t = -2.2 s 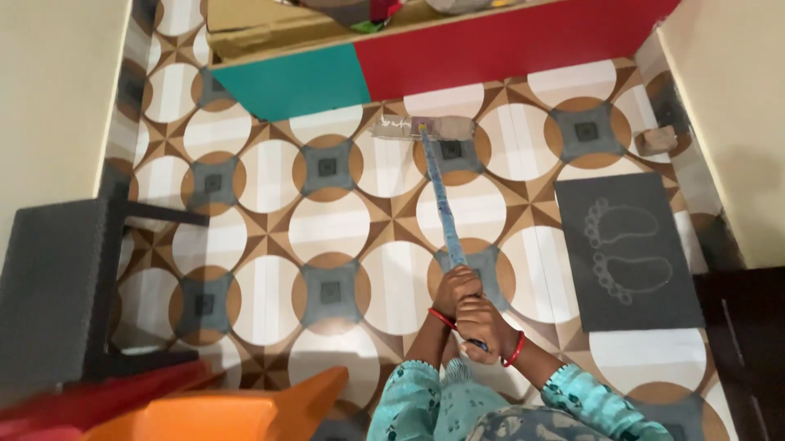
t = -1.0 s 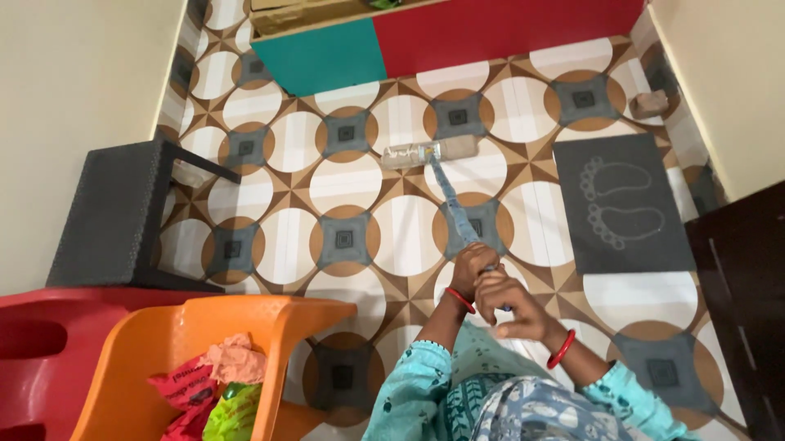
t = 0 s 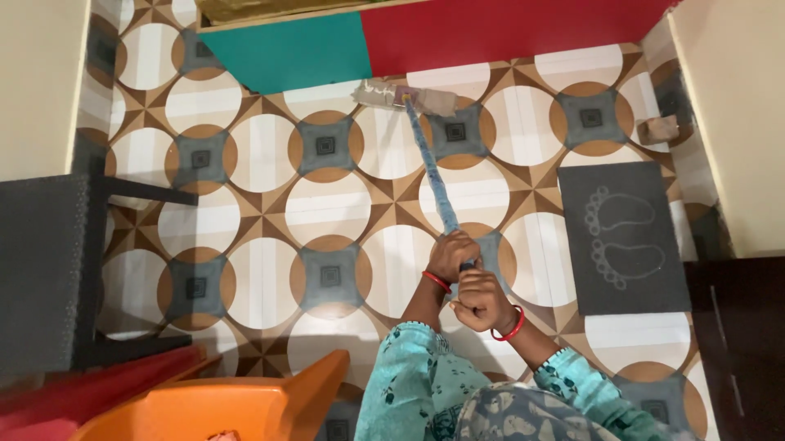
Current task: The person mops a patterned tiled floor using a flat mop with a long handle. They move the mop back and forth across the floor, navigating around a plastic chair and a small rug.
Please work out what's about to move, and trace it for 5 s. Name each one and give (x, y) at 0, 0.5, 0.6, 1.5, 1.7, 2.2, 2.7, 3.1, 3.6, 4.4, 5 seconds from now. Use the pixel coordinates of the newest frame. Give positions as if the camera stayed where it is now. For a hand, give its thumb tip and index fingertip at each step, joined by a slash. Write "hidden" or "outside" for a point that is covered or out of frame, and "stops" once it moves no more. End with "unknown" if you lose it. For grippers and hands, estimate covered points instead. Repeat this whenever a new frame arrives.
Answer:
flat mop with blue handle: (429, 163) (431, 237) (433, 264) (420, 238) (410, 193) (394, 170) (427, 295) (441, 342) (393, 218) (377, 231) (417, 399)
left hand: (480, 263)/(469, 262) (501, 322)/(491, 323) (508, 344)/(498, 345) (498, 338)/(488, 338) (480, 292)/(468, 292) (454, 268)/(444, 267) (515, 369)/(503, 368) (529, 397)/(515, 399) (466, 305)/(455, 307) (452, 294)/(440, 296) outside/(497, 439)
right hand: (454, 300)/(479, 305) (483, 384)/(513, 387) (492, 416)/(523, 416) (492, 405)/(506, 401) (469, 345)/(482, 342) (438, 312)/(450, 310) outside outside (450, 373)/(465, 366) (438, 360)/(447, 344) outside

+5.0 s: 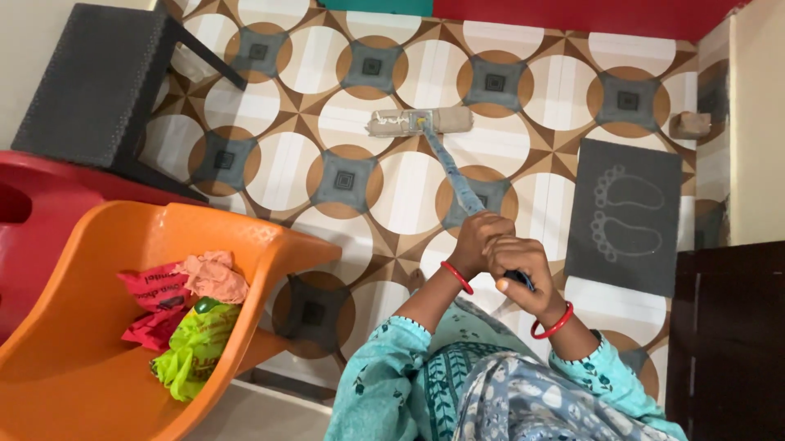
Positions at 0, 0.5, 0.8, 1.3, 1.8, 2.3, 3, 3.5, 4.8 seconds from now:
flat mop with blue handle: (449, 167) (441, 109) (416, 65) (417, 84) (412, 212) (425, 186) (426, 106) (455, 194) (484, 193)
left hand: (517, 246)/(502, 241) (496, 206)/(486, 204) (457, 161)/(445, 161) (461, 175)/(449, 176) (468, 306)/(454, 303) (461, 298)/(449, 294) (445, 207)/(437, 205) (499, 301)/(486, 298) (530, 305)/(520, 300)
right hand: (498, 283)/(507, 282) (475, 225)/(481, 228) (423, 166)/(436, 174) (432, 199)/(443, 195) (441, 370)/(455, 356) (432, 360)/(442, 347) (418, 240)/(426, 233) (485, 358)/(491, 348) (520, 351)/(528, 340)

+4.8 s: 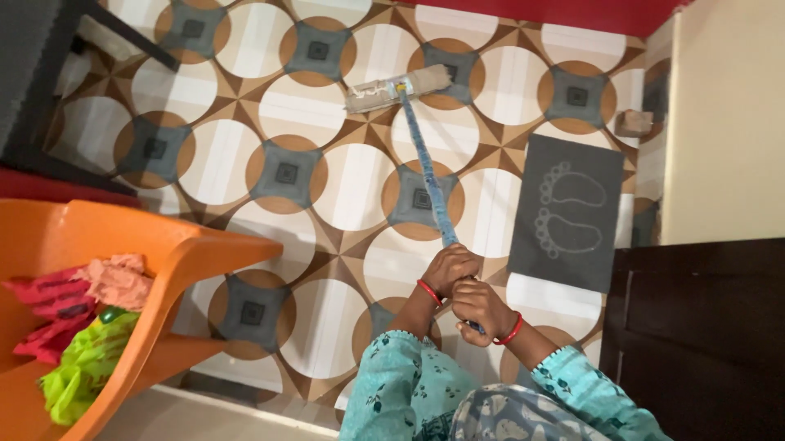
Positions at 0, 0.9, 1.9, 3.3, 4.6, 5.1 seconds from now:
flat mop with blue handle: (426, 164) (460, 364) (468, 190) (452, 372) (417, 411) (423, 438)
left hand: (478, 278)/(468, 274) outside (505, 299)/(493, 295) outside outside outside
right hand: (464, 327)/(472, 316) outside (489, 357)/(505, 345) outside outside outside

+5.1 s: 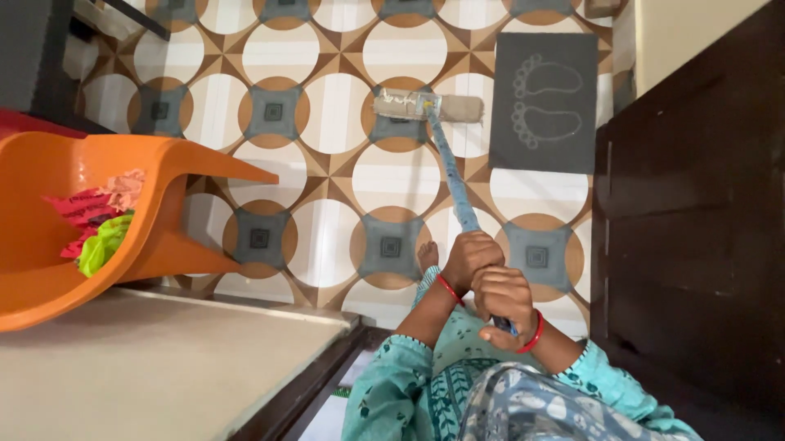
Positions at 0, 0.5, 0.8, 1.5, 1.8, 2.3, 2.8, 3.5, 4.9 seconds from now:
flat mop with blue handle: (450, 165) (455, 39) (446, 37) (428, 170) (426, 168) (434, 77) (437, 35) (440, 166) (432, 59)
left hand: (502, 264)/(492, 261) (500, 139)/(490, 139) (495, 138)/(483, 138) (490, 257)/(478, 254) (484, 263)/(474, 255) (476, 187)/(465, 186) (469, 136)/(458, 136) (508, 244)/(492, 240) (480, 152)/(468, 153)
right hand: (480, 327)/(491, 314) (473, 154)/(487, 156) (468, 162)/(484, 156) (460, 316)/(478, 301) (451, 315)/(467, 301) (441, 217)/(456, 215) (444, 166)/(455, 159) (486, 293)/(500, 281) (457, 184)/(469, 176)

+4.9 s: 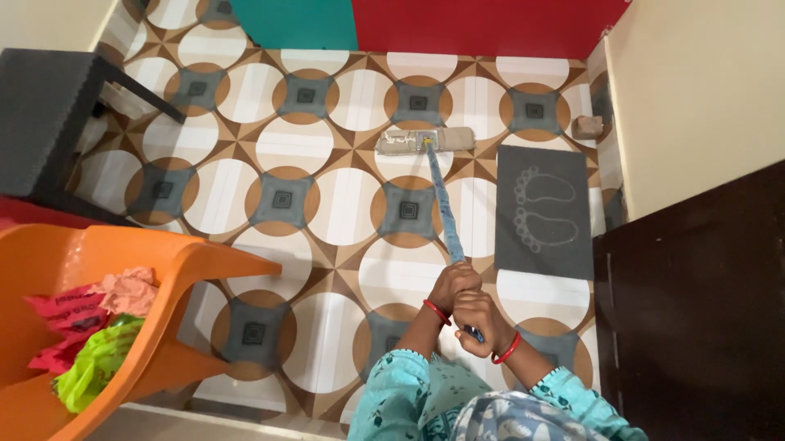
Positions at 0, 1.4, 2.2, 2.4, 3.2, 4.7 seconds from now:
flat mop with blue handle: (442, 197) (435, 280) (436, 275) (445, 343) (433, 276) outside
left hand: (481, 289)/(468, 288) (480, 395)/(466, 387) (476, 370)/(464, 366) (504, 426)/(493, 417) (492, 364)/(479, 361) outside
right hand: (462, 335)/(474, 327) outside (455, 439)/(470, 428) outside outside/(481, 426) outside

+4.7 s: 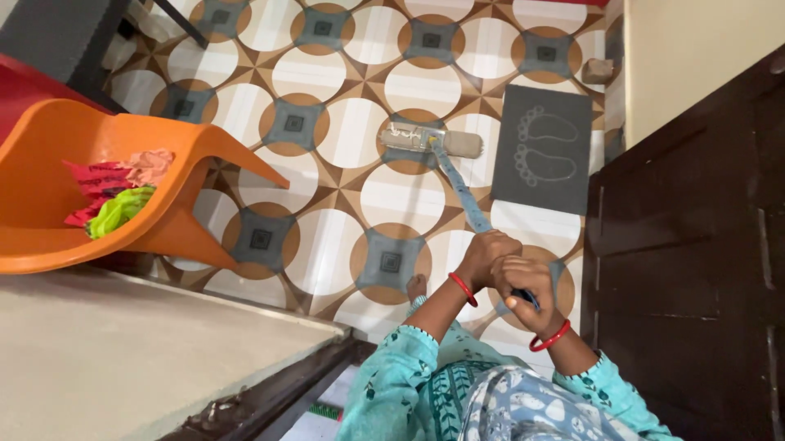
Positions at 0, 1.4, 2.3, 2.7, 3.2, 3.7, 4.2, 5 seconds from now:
flat mop with blue handle: (460, 186) (460, 177) (513, 308) (479, 235) (452, 200) (480, 303) (505, 371) (481, 260)
left hand: (522, 271)/(509, 263) (501, 280)/(490, 277) outside/(565, 429) (530, 363)/(523, 354) (487, 308)/(475, 303) (530, 437)/(520, 420) outside (508, 385)/(493, 374)
right hand: (505, 297)/(514, 297) (492, 321)/(500, 316) outside (545, 428)/(539, 411) (473, 351)/(484, 343) outside outside outside/(508, 435)

